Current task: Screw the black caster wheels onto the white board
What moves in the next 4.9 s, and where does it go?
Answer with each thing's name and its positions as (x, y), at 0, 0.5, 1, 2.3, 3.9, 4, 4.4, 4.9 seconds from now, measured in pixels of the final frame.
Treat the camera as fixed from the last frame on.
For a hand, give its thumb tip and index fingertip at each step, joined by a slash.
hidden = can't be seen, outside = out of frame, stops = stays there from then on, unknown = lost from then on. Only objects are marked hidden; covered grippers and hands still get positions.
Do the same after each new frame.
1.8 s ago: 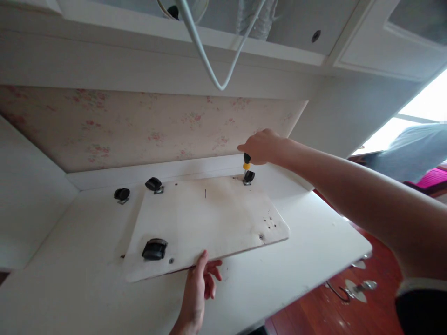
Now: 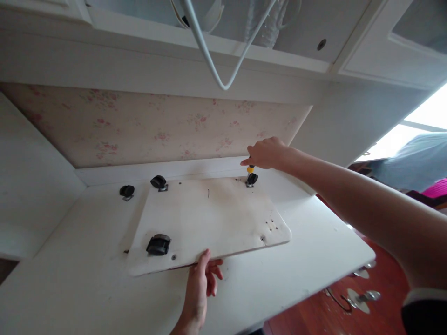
yellow and black screwdriver: (251, 168) (251, 168) hidden (253, 171) (249, 168) (249, 170) (251, 170) (278, 179)
right hand: (241, 163)/(249, 155) (256, 167)/(252, 159) unknown

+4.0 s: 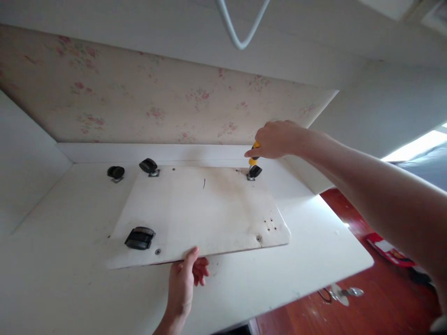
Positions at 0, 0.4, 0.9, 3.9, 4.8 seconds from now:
yellow and black screwdriver: (253, 161) (256, 161) (287, 176) hidden hidden
left hand: (197, 247)/(208, 264) (198, 247)/(209, 266) (198, 249)/(209, 268) (70, 245)/(75, 243) (212, 233)/(207, 235)
right hand: (241, 155)/(256, 146) (247, 148)/(264, 145) (304, 164)/(304, 176) unknown

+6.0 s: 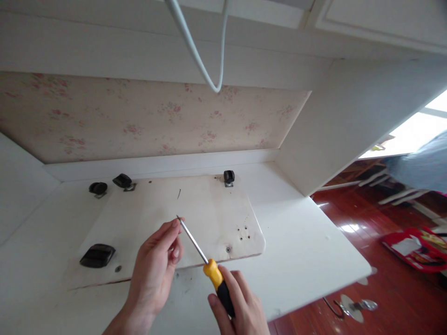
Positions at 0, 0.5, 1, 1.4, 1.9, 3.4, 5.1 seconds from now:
yellow and black screwdriver: (210, 268) (273, 217) (265, 196) (262, 193) (265, 187) (265, 180) (279, 177)
left hand: (182, 222)/(183, 230) (204, 233)/(205, 233) (205, 237)/(206, 240) (205, 237)/(206, 240) (236, 215)/(237, 218) (230, 193)/(233, 188) (240, 180)/(237, 179)
right hand: (215, 296)/(218, 267) (284, 231)/(282, 226) (274, 198)/(273, 198) (271, 194)/(271, 194) (274, 188)/(273, 189) (273, 179)/(271, 181) (288, 177)/(285, 179)

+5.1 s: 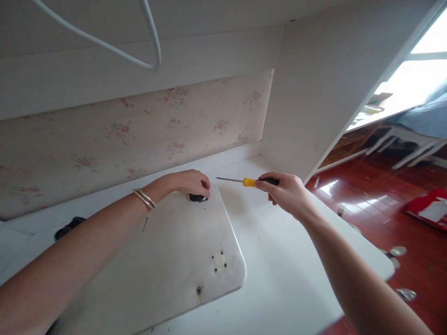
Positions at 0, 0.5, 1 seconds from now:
yellow and black screwdriver: (249, 182) (246, 181) (235, 172)
right hand: (257, 181)/(256, 183) (253, 181)/(255, 181) (239, 162)/(243, 163)

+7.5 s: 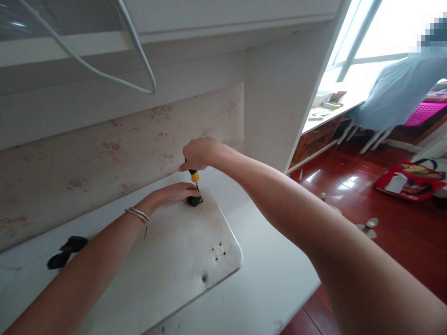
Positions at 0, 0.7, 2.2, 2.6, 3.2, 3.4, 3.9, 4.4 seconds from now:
yellow and black screwdriver: (195, 176) (190, 181) hidden hidden (185, 181) (181, 182) (168, 188) (174, 183)
left hand: (201, 193)/(198, 195) outside outside outside outside outside outside outside
right hand: (180, 169)/(192, 161) (168, 166)/(189, 156) unknown

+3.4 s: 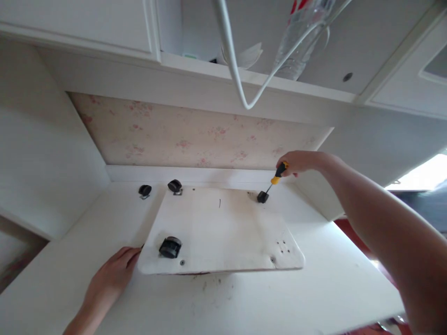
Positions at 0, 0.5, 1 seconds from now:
left hand: (134, 255)/(143, 254) (133, 255)/(138, 255) (120, 261)/(120, 258)
right hand: (284, 176)/(279, 174) (263, 167)/(284, 175) (275, 174)/(277, 172)

